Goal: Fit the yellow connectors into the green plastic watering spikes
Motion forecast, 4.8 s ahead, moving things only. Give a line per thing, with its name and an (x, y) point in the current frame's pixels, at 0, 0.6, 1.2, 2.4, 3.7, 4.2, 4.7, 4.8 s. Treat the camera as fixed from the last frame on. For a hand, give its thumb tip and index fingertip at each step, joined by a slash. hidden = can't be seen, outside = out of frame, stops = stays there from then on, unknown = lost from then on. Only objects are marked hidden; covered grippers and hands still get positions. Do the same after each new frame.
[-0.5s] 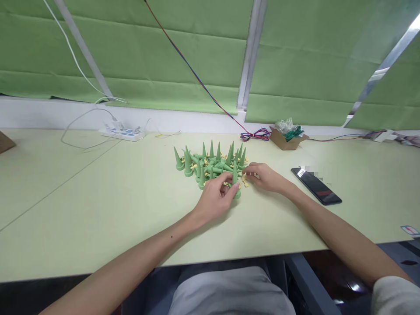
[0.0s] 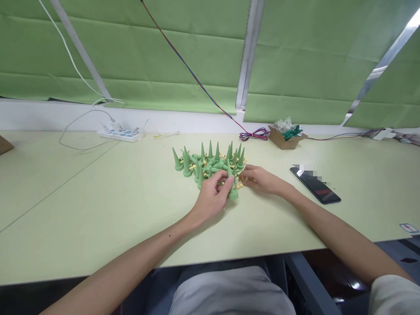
green plastic watering spike: (232, 186) (233, 187) (233, 187) (227, 180) (225, 182) (227, 182) (231, 178) (231, 178)
small yellow connector: (241, 182) (240, 183) (240, 183) (237, 181) (231, 178) (232, 181) (236, 180) (237, 180)
left hand: (235, 177)/(233, 185) (236, 177)/(232, 186) (236, 177)/(233, 185) (230, 171)/(222, 180) (226, 169)/(217, 176) (228, 172)/(221, 177) (233, 179)/(228, 181) (232, 178)/(229, 181)
right hand: (244, 181)/(240, 183) (242, 179)/(241, 182) (241, 179)/(241, 179) (243, 175)/(236, 180) (238, 181)/(230, 178) (237, 182)/(232, 182) (238, 180)/(239, 187) (238, 179)/(240, 188)

